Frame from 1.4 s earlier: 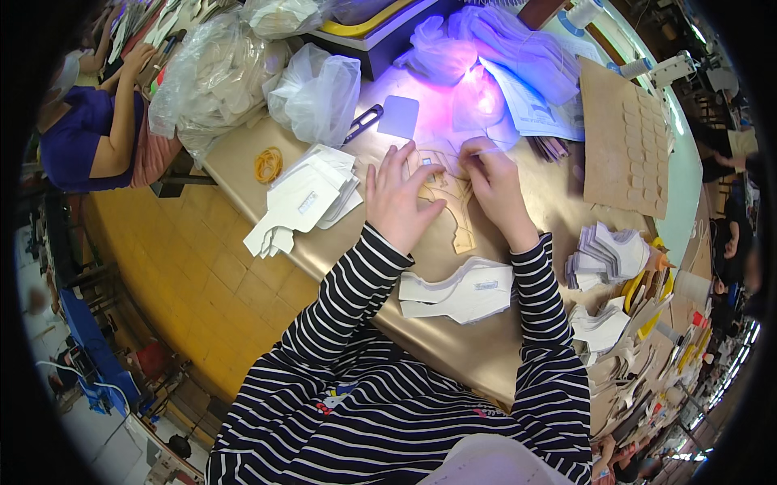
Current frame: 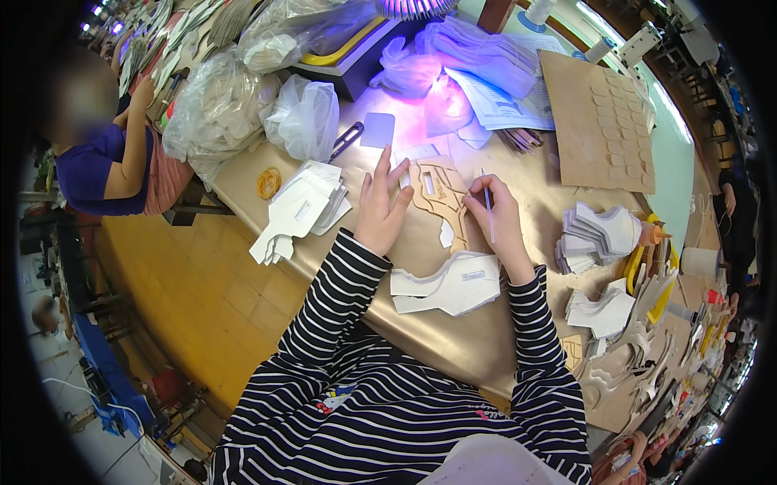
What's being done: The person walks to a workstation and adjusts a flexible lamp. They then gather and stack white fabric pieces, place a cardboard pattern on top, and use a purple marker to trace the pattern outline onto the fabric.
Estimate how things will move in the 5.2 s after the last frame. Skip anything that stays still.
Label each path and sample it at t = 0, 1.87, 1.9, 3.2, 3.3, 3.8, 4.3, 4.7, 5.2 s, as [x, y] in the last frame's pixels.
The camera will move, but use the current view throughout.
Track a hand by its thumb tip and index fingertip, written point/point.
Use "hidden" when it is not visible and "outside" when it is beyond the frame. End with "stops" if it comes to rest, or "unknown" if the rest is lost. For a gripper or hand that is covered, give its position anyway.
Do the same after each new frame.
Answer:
tan cardboard pattern template: [441, 200] [500, 197] [500, 197] [499, 194] [498, 194] [497, 195] [498, 195] [493, 194] [493, 185]
white fabric piece: [430, 182] [404, 82] [403, 83] [406, 84] [412, 89] [410, 89] [427, 96] [439, 107] [519, 127]
thin marking pen: [488, 204] [534, 216] [534, 216] [535, 219] [535, 219] [533, 220] [535, 217] [526, 207] [529, 217]
left hand: [410, 187]/[384, 146] [394, 110]/[314, 86] [394, 111]/[313, 86] [393, 110]/[323, 80] [396, 113]/[331, 79] [394, 114]/[346, 77] [405, 118]/[362, 80] [419, 120]/[380, 79] [476, 142]/[456, 98]
right hand: [467, 198]/[475, 192] [523, 203]/[526, 201] [523, 203]/[526, 201] [522, 199]/[524, 197] [522, 198]/[524, 196] [521, 200]/[523, 198] [521, 197]/[523, 194] [516, 190]/[517, 187] [517, 189]/[518, 187]

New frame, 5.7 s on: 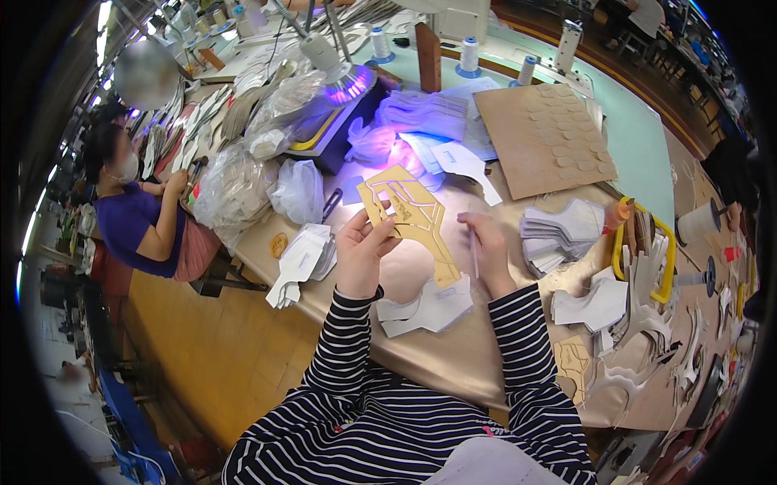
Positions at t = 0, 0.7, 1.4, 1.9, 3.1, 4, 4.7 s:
tan cardboard pattern template: [413, 216] [387, 236] [415, 248] [456, 266] [427, 260] [395, 268] [393, 281]
purple thread snips: [330, 202] [330, 202] [363, 196] [520, 202] [454, 291] [440, 302] [435, 297]
thin marking pen: [474, 251] hidden hidden [412, 236] stops
left hand: [388, 220]/[388, 201] [385, 268]/[394, 258] [396, 257]/[392, 249] [402, 267]/[424, 255] [418, 281]/[413, 274] [416, 293]/[400, 272] [403, 293]/[399, 279]
right hand: [471, 228]/[464, 219] [449, 200]/[437, 187] [381, 195]/[378, 190] [516, 207]/[514, 198] [448, 293]/[439, 294] [435, 289]/[420, 294] [432, 287]/[421, 286]

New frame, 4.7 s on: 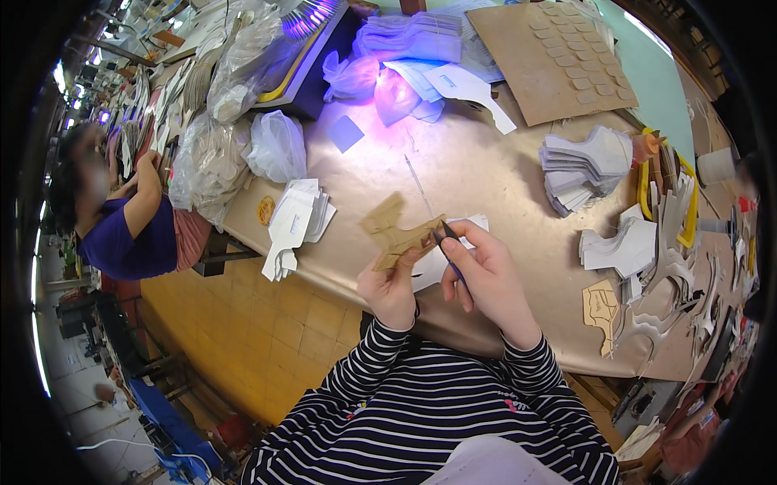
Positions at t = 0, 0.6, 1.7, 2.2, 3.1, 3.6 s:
tan cardboard pattern template: [398, 234] [370, 227] [463, 169] stops
purple thread snips: [450, 251] [437, 254] [537, 210] [515, 208] stops
thin marking pen: [416, 182] [416, 182] [400, 165] [379, 191] stops
left hand: [412, 248]/[405, 231] [397, 239]/[384, 222] [445, 192]/[432, 155] [466, 204]/[468, 165] stops
right hand: [445, 239]/[432, 238] [436, 251]/[429, 253] [515, 203]/[512, 189] [501, 204]/[498, 194] stops

